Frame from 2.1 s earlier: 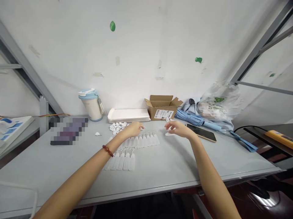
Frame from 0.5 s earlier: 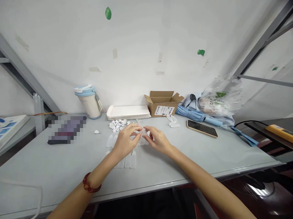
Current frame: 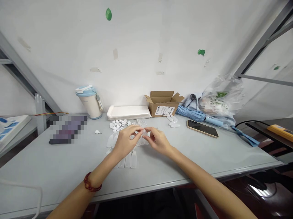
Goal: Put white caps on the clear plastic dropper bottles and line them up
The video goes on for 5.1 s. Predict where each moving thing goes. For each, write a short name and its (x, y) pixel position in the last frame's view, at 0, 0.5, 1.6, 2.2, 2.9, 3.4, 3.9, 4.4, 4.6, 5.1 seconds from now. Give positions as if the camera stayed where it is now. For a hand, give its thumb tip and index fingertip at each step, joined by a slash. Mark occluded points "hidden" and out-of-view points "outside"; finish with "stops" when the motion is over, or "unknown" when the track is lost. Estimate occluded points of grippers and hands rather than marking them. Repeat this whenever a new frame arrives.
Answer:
clear plastic dropper bottle: (145, 133) (145, 132) (146, 136) (144, 145) (142, 156) (140, 158) stops
white nozzle cap with tether: (141, 131) (142, 131) (146, 129) (143, 138) (142, 148) hidden hidden hidden hidden (139, 151)
left hand: (141, 132)/(146, 131) (142, 131)/(145, 131) (148, 141)/(149, 128) (144, 151)/(146, 141) (144, 167)/(144, 152) (142, 168)/(141, 156) (142, 169)/(140, 157) (145, 168)/(142, 156) (145, 150)/(142, 147) (133, 125)/(136, 123)
right hand: (144, 136)/(143, 131) (145, 135)/(143, 132) (148, 131)/(143, 130) (142, 140)/(143, 141) (143, 151)/(146, 153) (143, 155)/(146, 157) (143, 156)/(145, 157) (143, 156)/(144, 156) (144, 152)/(145, 155) (171, 124)/(165, 123)

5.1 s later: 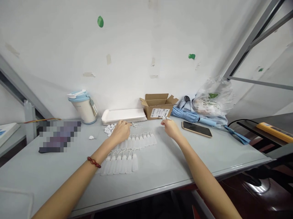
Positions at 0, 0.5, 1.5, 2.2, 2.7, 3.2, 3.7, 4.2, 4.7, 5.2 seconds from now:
clear plastic dropper bottle: hidden (168, 128) (142, 134) (141, 135) (141, 133) (139, 136) (140, 139) (141, 153) (139, 165) (141, 164)
white nozzle cap with tether: hidden hidden (136, 133) (137, 133) (137, 132) (137, 134) (140, 133) (140, 146) (140, 149) (139, 152)
left hand: (129, 128)/(132, 126) (126, 126)/(131, 125) (136, 133)/(137, 135) (136, 133)/(138, 135) (137, 133)/(139, 133) (136, 134)/(138, 135) (140, 144)/(143, 134) (138, 156)/(142, 149) (138, 167)/(138, 163) (137, 157)/(135, 156)
right hand: (166, 126)/(161, 126) (174, 129)/(168, 128) (143, 137)/(141, 132) (142, 138)/(139, 133) (141, 138)/(139, 132) (139, 140)/(136, 134) (142, 138)/(137, 135) (141, 149)/(141, 151) (144, 159)/(145, 162) (143, 158)/(144, 161)

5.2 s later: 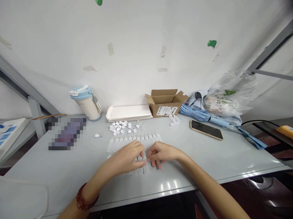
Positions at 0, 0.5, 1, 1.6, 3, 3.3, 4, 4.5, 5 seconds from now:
clear plastic dropper bottle: hidden hidden (174, 124) (174, 128) (146, 144) (146, 142) (148, 144) (147, 147) (153, 167)
white nozzle cap with tether: hidden hidden hidden (125, 124) (142, 141) (144, 138) (146, 138) (146, 139) (152, 158)
left hand: (143, 161)/(141, 159) (135, 135)/(137, 137) (140, 131)/(145, 134) (126, 127)/(127, 124) (140, 141)/(145, 140) (140, 142)/(146, 137) (141, 144)/(147, 138) (147, 150)/(149, 140) (155, 178)/(155, 163)
right hand: (149, 161)/(150, 164) (160, 134)/(160, 137) (179, 126)/(174, 122) (176, 130)/(171, 127) (143, 147)/(141, 140) (145, 143)/(143, 137) (146, 140)/(147, 138) (146, 141)/(148, 139) (155, 162)/(157, 165)

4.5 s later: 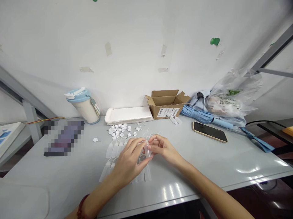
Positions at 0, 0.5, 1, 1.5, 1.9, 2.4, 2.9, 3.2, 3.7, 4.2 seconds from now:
clear plastic dropper bottle: (148, 151) (155, 174) (153, 173) stops
clear plastic dropper bottle: hidden hidden hidden hidden hidden (173, 124) (172, 123) (170, 124) (166, 128) (165, 130)
white nozzle cap with tether: (147, 143) (153, 164) (152, 163) stops
white nozzle cap with tether: hidden hidden hidden hidden hidden hidden hidden (130, 130) (135, 136) (137, 138)
left hand: (148, 155)/(150, 145) (158, 186)/(157, 169) (156, 185)/(153, 171) (156, 185)/(153, 169) (160, 183)/(153, 163) (138, 131)/(141, 133) (137, 128)/(142, 125) (130, 131)/(133, 130) (136, 139)/(136, 134) (138, 139)/(137, 138)
right hand: (147, 146)/(149, 143) (156, 169)/(159, 171) (156, 173)/(161, 174) (156, 172)/(161, 174) (156, 168)/(161, 170) (169, 126)/(168, 126) (173, 125)/(170, 120) (172, 127)/(169, 122) (166, 132)/(163, 127) (167, 131)/(165, 128)

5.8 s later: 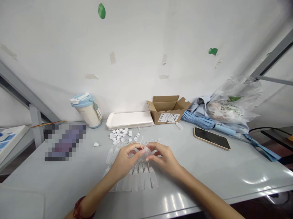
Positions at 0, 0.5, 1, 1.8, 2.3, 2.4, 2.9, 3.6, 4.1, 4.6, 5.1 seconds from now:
clear plastic dropper bottle: (148, 152) (149, 151) (152, 158) (158, 177) (160, 183) (160, 183) (160, 181) (159, 176) stops
clear plastic dropper bottle: (179, 126) (179, 126) (179, 126) (179, 126) (179, 126) (179, 126) (179, 126) (179, 126) (180, 126) (180, 126) (149, 132)
white nozzle cap with tether: (145, 148) (146, 147) (150, 150) hidden hidden hidden hidden (156, 167) stops
white nozzle cap with tether: hidden hidden hidden hidden hidden hidden hidden hidden hidden (139, 131) (128, 133)
left hand: (144, 150)/(146, 151) (141, 150)/(143, 143) (151, 162)/(153, 150) (156, 186)/(159, 174) (158, 193)/(162, 179) (158, 193)/(162, 179) (157, 191)/(162, 179) (158, 177)/(157, 166) (137, 132)/(140, 131) (139, 132)/(141, 134) (128, 134)/(127, 133)
right hand: (145, 157)/(145, 149) (146, 155)/(150, 148) (147, 156)/(154, 151) (164, 178)/(165, 178) (165, 180)/(168, 182) (165, 181)/(168, 182) (165, 180)/(169, 181) (165, 170)/(168, 172) (176, 131)/(174, 126) (177, 131)/(178, 128) (153, 134)/(152, 131)

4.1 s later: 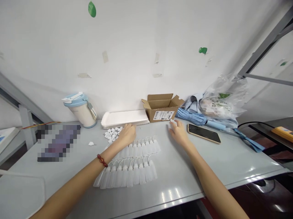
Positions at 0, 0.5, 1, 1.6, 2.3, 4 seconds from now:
clear plastic dropper bottle: (174, 123) (174, 123) (142, 129) (138, 139) (136, 142) (142, 141)
white nozzle cap with tether: hidden (134, 129) (123, 131) (133, 141) (134, 144) (141, 142)
left hand: (132, 130)/(136, 129) (134, 130)/(136, 131) (122, 132)/(121, 131) (131, 140)/(133, 140) (132, 143)/(133, 142) (85, 145)/(94, 146)
right hand: (170, 128)/(169, 123) (171, 128)/(172, 126) (147, 131)/(147, 128) (142, 144)/(141, 141) (143, 150)/(139, 144) (145, 146)/(141, 141)

